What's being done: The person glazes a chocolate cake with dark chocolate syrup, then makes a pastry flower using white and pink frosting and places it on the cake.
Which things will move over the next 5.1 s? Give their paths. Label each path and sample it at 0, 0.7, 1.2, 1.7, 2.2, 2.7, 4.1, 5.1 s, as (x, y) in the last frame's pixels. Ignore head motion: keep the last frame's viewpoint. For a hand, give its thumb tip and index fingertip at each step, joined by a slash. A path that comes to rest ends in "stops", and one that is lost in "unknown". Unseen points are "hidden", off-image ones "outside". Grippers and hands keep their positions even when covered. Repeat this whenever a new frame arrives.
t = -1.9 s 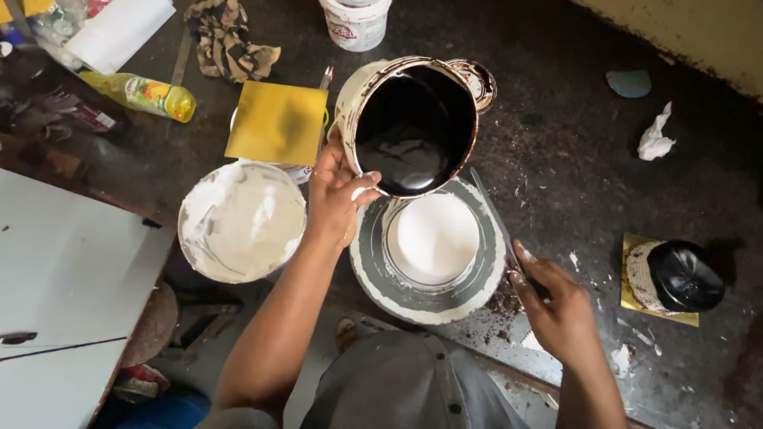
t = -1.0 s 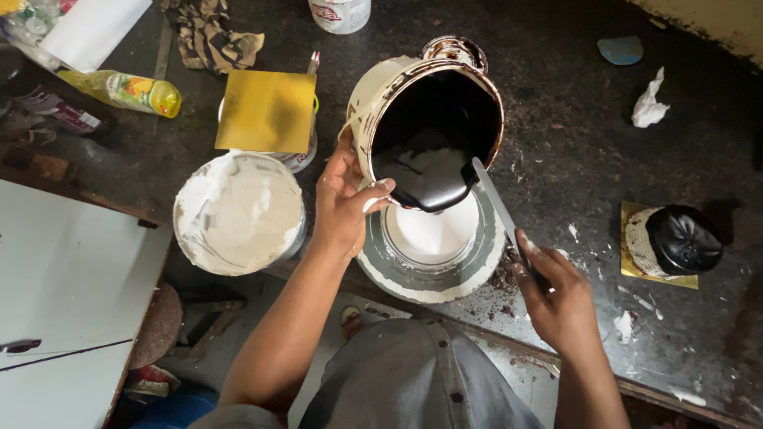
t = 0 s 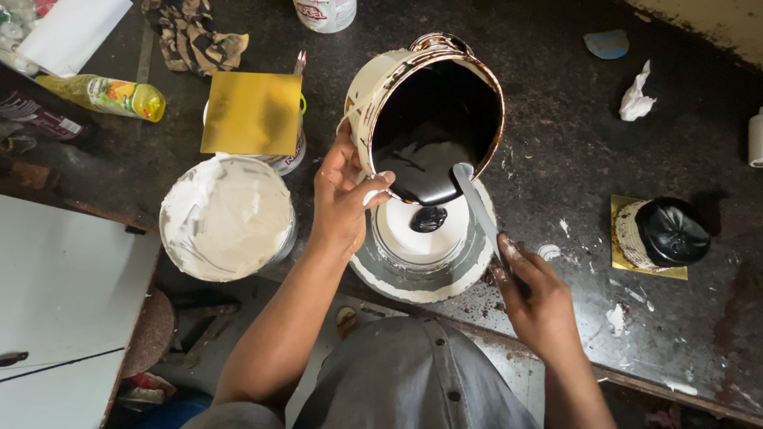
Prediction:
white bucket of chocolate syrup: (424, 125) (417, 69) (392, 74) (367, 104) stops
metal palette knife: (486, 222) (462, 238) (498, 243) (492, 229) (468, 228) (470, 231) (471, 237) (467, 242)
round grey cake turntable: (423, 234) (423, 234) (423, 234) (427, 214) (422, 219) stops
left hand: (387, 179)/(367, 130) (393, 118)/(382, 114) (378, 99)/(376, 100) (364, 138)/(373, 152) (345, 283)/(377, 287) (332, 278)/(365, 279) stops
right hand: (507, 280)/(505, 240) (488, 292)/(484, 252) (515, 297)/(518, 267) (513, 277)/(511, 246) (494, 269)/(490, 247) (495, 274)/(493, 251) (494, 281)/(493, 258) (492, 283)/(490, 261)

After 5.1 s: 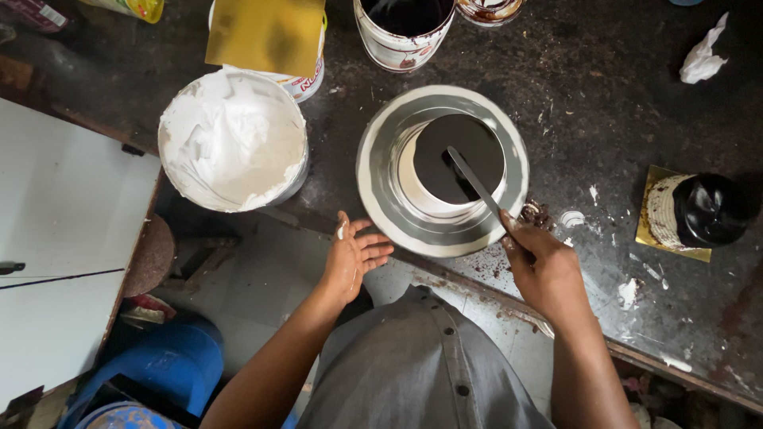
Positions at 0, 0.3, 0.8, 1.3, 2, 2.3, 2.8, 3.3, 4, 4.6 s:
metal palette knife: (486, 197) (487, 200) (486, 202) (488, 202) (489, 202) (488, 202) (488, 205) (494, 221) outside outside
round grey cake turntable: (442, 172) (441, 174) (444, 175) (445, 174) (447, 175) (447, 175) (448, 176) (443, 180) (428, 174) (436, 187)
left hand: (339, 214)/(373, 222) (337, 210)/(371, 213) (335, 210)/(366, 211) (337, 211)/(366, 214) (339, 212)/(372, 216) (339, 212)/(372, 216) (339, 212)/(372, 216) (335, 199)/(374, 200) (352, 209)/(362, 206) (359, 208)/(372, 212)
right hand: (506, 243)/(508, 219) (506, 244)/(506, 220) (507, 247)/(508, 222) (510, 248)/(511, 228) (509, 253)/(510, 230) (508, 252)/(508, 228) (507, 258)/(504, 227) (528, 257)/(505, 228) (444, 60)/(431, 39) (491, 47)/(477, 49)

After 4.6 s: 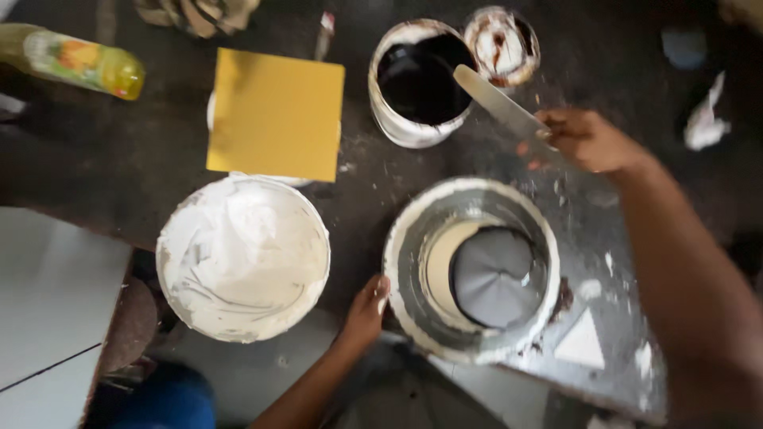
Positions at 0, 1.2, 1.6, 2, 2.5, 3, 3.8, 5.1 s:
chocolate-smeared white bucket lid: (501, 46) (501, 46) (501, 46) (501, 46) outside (453, 89) (440, 107) hidden
metal palette knife: (515, 117) (553, 176) (577, 180) stops
round grey cake turntable: (471, 271) (459, 262) (500, 273) stops
left hand: (384, 285)/(395, 283) (380, 313)/(376, 292) (407, 323)/(402, 305) (417, 325)/(405, 308) (419, 335)/(412, 317) (428, 326)/(421, 309) (422, 315)/(421, 299) (508, 398)/(480, 383)
right hand: (546, 140)/(526, 135) (561, 184)/(553, 159) (542, 32)/(541, 33) (500, 4)/outside outside (490, 129)/(476, 121) (444, 98)/(450, 63) outside

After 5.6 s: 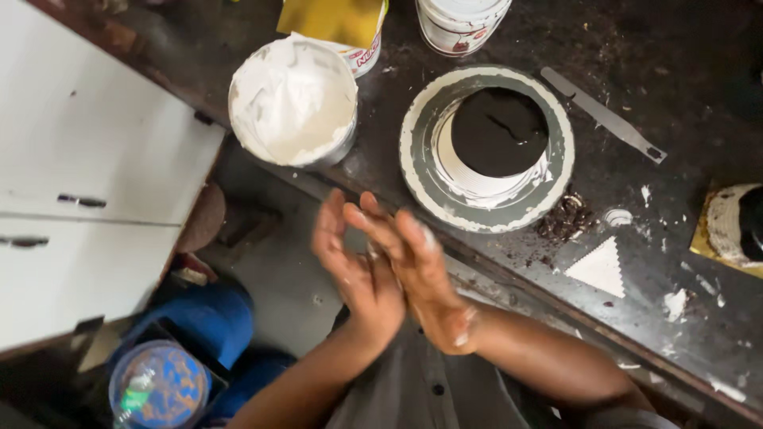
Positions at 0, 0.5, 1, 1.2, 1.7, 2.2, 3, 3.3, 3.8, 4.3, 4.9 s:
left hand: (373, 254)/(329, 223) (314, 221)/(290, 171) (126, 233)/(165, 142) (58, 225)/(125, 118) (256, 269)/(299, 159) (449, 323)/(507, 206) (425, 270)/(472, 177) (525, 274)/(566, 240) (684, 343)/(683, 358) (666, 372)/(680, 386) (685, 408)/(688, 381)
right hand: (486, 301)/(415, 214) (470, 410)/(425, 221) (151, 240)/(182, 144) (189, 198)/(238, 124) (315, 277)/(316, 173) (493, 355)/(501, 238) (510, 346)/(543, 268) (523, 260)/(607, 214) outside (742, 387)/(757, 371) (626, 353)/(600, 336)

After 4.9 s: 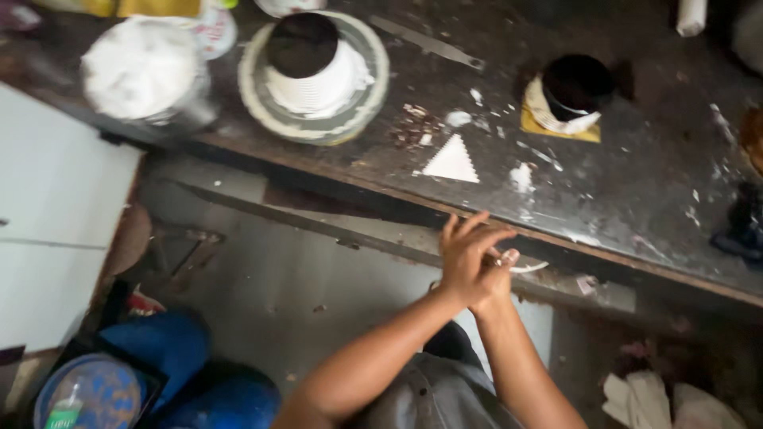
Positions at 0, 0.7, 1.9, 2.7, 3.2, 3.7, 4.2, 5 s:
metal palette knife: (429, 43) (429, 43) (429, 43) (429, 43) (429, 43) (429, 43) (435, 58) (456, 77)
square gold cake board: (159, 6) (159, 6) (159, 6) (159, 6) (159, 6) (159, 6) (159, 6) outside
handful of chocolate shavings: (491, 262) (411, 51) outside outside hidden hidden hidden hidden
left hand: (509, 259)/(508, 236) (238, 143)/(273, 147) (226, 106)/(237, 114) (234, 111)/(241, 118) (233, 112)/(235, 116) (218, 116)/(236, 124) (159, 55)/(156, 48) outside
right hand: (496, 247)/(471, 238) (424, 43)/(416, 35) (403, 44)/(402, 29) (406, 52)/(404, 40) (407, 58)/(405, 46) (422, 58)/(446, 38) (442, 81)/(457, 53) (462, 115)/(472, 94)

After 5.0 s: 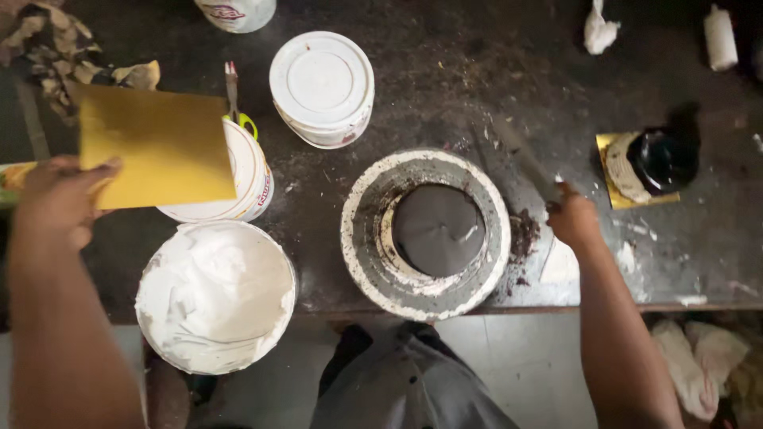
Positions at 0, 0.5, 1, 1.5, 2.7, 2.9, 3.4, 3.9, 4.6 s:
metal palette knife: (532, 167) (520, 272) (453, 318) (448, 361) (542, 357) (578, 307) (551, 274) (569, 264) (526, 354)
small white frosted cake with chocolate top: (434, 232) (434, 232) (434, 232) (379, 288) (367, 386) (376, 299) (318, 61) (330, 57) (330, 57)
square gold cake board: (155, 147) (203, 407) (348, 350) (354, 319) (367, 385) (373, 306) (319, 88) (335, 78) (335, 78)
left hand: (109, 164)/(91, 171) outside/(151, 409) (330, 372)/(319, 350) (314, 335)/(321, 313) (309, 399)/(323, 377) (306, 314)/(314, 287) (262, 82)/(271, 68) (223, 82)/(226, 97) (413, 276)/(418, 264)
right hand: (548, 204)/(554, 182) (521, 303)/(527, 274) (458, 293)/(451, 262) (462, 333)/(447, 301) (618, 334)/(584, 303) (629, 314)/(603, 283) (588, 309)/(590, 279) (602, 318)/(609, 290) (546, 354)/(531, 303)

